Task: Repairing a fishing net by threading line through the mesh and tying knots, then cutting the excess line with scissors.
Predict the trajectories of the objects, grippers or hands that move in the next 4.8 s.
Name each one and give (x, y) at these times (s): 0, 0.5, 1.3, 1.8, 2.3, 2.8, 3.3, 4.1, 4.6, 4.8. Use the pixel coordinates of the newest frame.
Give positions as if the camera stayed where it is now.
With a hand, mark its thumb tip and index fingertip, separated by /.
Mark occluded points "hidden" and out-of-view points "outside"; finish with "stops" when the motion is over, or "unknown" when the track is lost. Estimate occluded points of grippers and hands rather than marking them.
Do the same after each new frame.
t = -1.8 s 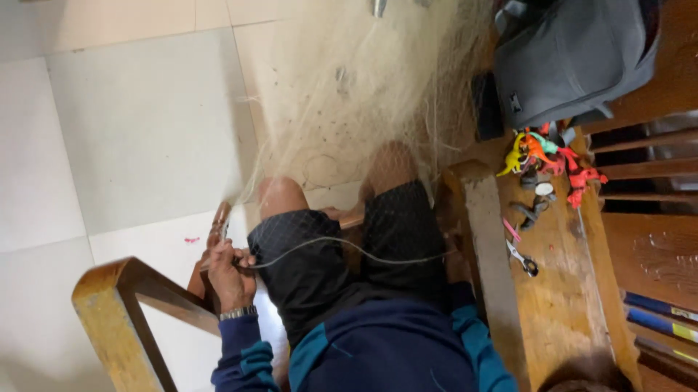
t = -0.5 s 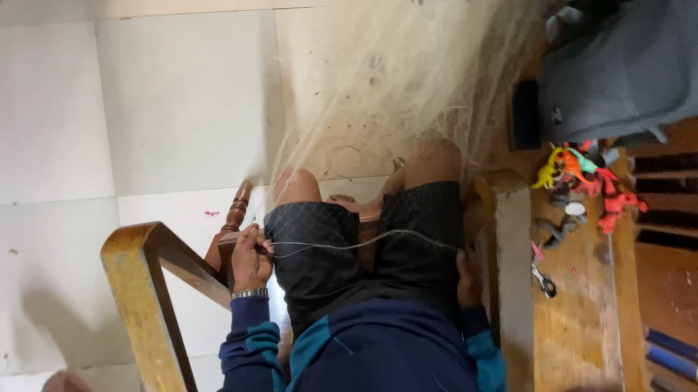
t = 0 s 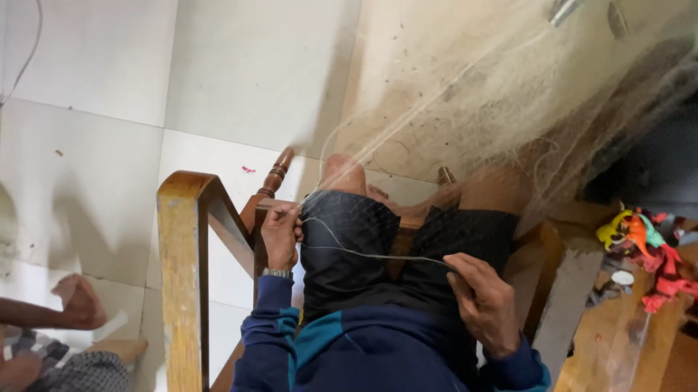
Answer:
pale nylon fishing net: (469, 120) (511, 116) (512, 117) (519, 113) (488, 110) (476, 120) (484, 127) (491, 117) (467, 111) (463, 116)
black-handled scissors: (566, 337) (566, 337) (566, 337) (566, 337) (564, 334) (562, 331) (561, 328) (608, 344) (677, 368) (507, 270)
left hand: (296, 208)/(292, 208) (305, 220)/(305, 218) (359, 239)/(360, 228) (339, 242)/(343, 229) (311, 212)/(304, 223) (399, 282)/(401, 286) (378, 249)/(378, 255) (396, 254)/(400, 251) (408, 273)/(414, 260) (397, 274)/(400, 267)
right hand: (451, 276)/(449, 255) (433, 277)/(430, 245) (436, 294)/(425, 279) (441, 282)/(433, 266) (437, 300)/(434, 282) (613, 330)/(611, 321) (561, 356)/(562, 351) (575, 361)/(571, 352) outside/(640, 351) (475, 311)/(478, 259)

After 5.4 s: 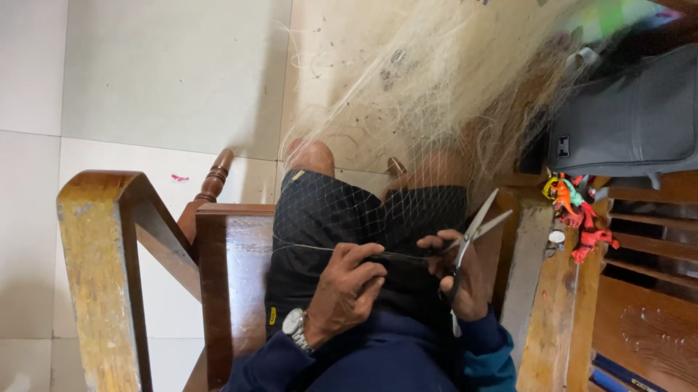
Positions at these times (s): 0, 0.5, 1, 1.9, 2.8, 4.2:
pale nylon fishing net: (425, 114) (423, 103) (416, 103) (424, 110) (419, 107) (434, 88)
black-handled scissors: (468, 238) (482, 248) (487, 248) (505, 250) (505, 248) (500, 254)
left hand: (382, 277)/(384, 274) (388, 272)/(391, 270) (384, 277)/(385, 275) (368, 266)/(366, 255) (396, 278)/(400, 258) (403, 277)/(405, 275)
right hand: (446, 282)/(439, 238) (450, 286)/(454, 242) (453, 285)/(459, 243) (467, 285)/(473, 243) (468, 286)/(471, 243) (467, 282)/(468, 246)

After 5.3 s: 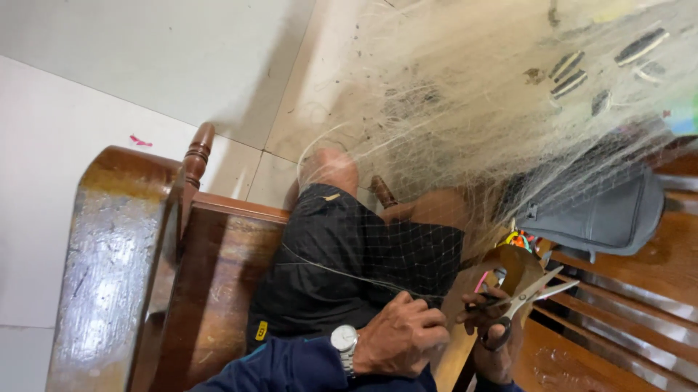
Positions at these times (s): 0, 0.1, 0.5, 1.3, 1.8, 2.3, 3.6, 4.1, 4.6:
pale nylon fishing net: (474, 125) (473, 123) (474, 124) (472, 136) (469, 134) (461, 132) stops
black-handled scissors: (517, 302) (516, 299) (511, 291) (507, 293) (502, 291) (442, 301) (467, 301) (461, 305) (459, 306)
left hand: (430, 347)/(437, 342) (428, 349)/(436, 342) (428, 340)/(432, 334) (428, 330)/(433, 328) (427, 331)/(428, 326) (426, 325)/(430, 316) (423, 324)/(423, 320) stops
right hand: (498, 326)/(490, 290) (496, 327)/(489, 288) (492, 321)/(483, 283) (489, 324)/(480, 284) (476, 317)/(478, 294) (451, 332)/(427, 325) (464, 339)/(456, 321) (465, 337)/(447, 323) (461, 339)/(445, 322)

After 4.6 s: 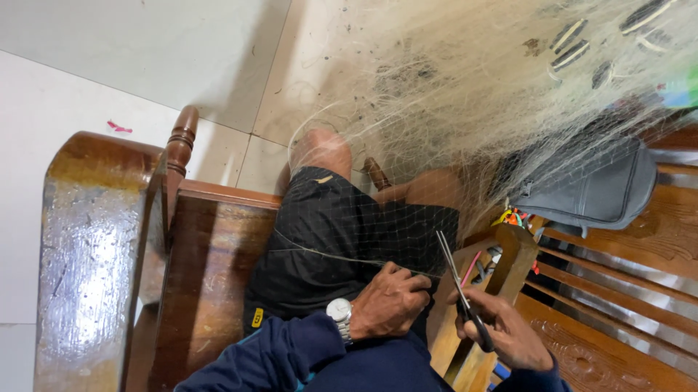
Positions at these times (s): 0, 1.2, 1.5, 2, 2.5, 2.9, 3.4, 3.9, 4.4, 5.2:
black-handled scissors: (459, 287) (447, 267) (443, 259) (441, 253) (443, 267) (438, 278) (430, 255) (430, 260) (433, 256) (436, 277)
left hand: (423, 307)/(426, 303) (421, 308)/(422, 303) (420, 306)/(418, 305) (421, 303)/(417, 304) (420, 306)/(419, 303) (423, 305)/(432, 292) (420, 301)/(432, 289) (421, 304)/(417, 299) (421, 305)/(425, 296) (420, 307)/(427, 294)
right hand: (462, 320)/(445, 303) (440, 297)/(441, 285) (438, 285)/(433, 279) (434, 275)/(429, 274) (446, 297)/(426, 288) (463, 305)/(419, 296) (452, 275)/(413, 273) (442, 276)/(414, 274) (451, 278)/(415, 277) (448, 305)/(420, 299)

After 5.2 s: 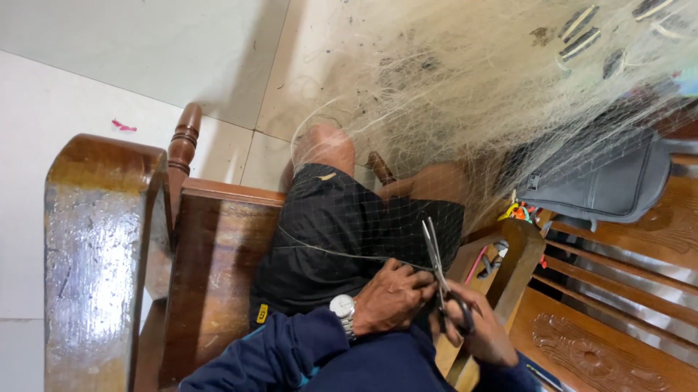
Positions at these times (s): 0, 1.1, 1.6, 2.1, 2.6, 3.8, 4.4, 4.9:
black-handled scissors: (440, 273) (429, 250) (447, 272) (451, 288) (441, 275) (421, 255) stops
right hand: (451, 302)/(423, 295) (421, 276)/(433, 280) (447, 305)/(443, 302) (460, 320)/(442, 318) (452, 310)/(432, 306) (444, 273)/(408, 279) stops

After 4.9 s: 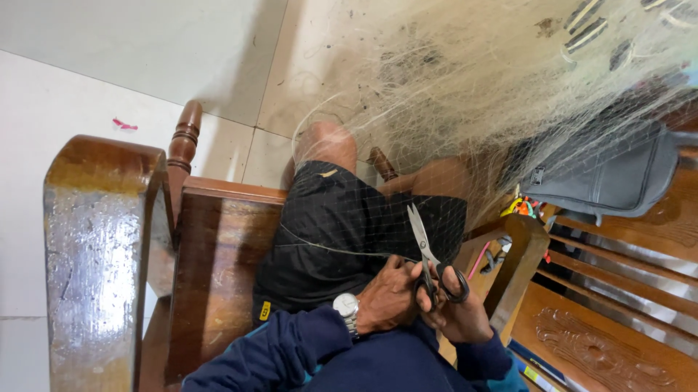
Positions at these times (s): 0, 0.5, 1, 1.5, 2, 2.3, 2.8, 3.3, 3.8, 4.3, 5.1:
pale nylon fishing net: (474, 109) (476, 110) (474, 107) (477, 113) (475, 110) (473, 109) (475, 110) (476, 111) (470, 105) (519, 142) (495, 128)
black-handled scissors: (425, 252) (425, 253) (442, 270) (452, 288) (436, 259) (436, 255) (436, 258) (442, 256) (515, 276) (509, 271) (515, 271)
left hand: (428, 299)/(433, 292) (430, 300)/(437, 291) (428, 297)/(428, 292) (426, 302)/(429, 301) (425, 302)/(430, 298) (424, 301)/(429, 298) (424, 302)/(427, 301) (424, 301)/(427, 300) (428, 311)/(431, 304) (450, 326)/(454, 326) (445, 308)/(454, 302)
right hand: (448, 268)/(412, 275) (450, 268)/(412, 277) (471, 294)/(425, 293) (458, 323)/(446, 318) (443, 295)/(438, 279) (443, 291)/(440, 275) (443, 294)/(440, 279) (448, 293)/(448, 286) (505, 315)/(481, 289) (500, 307)/(475, 270) (500, 305)/(485, 268)

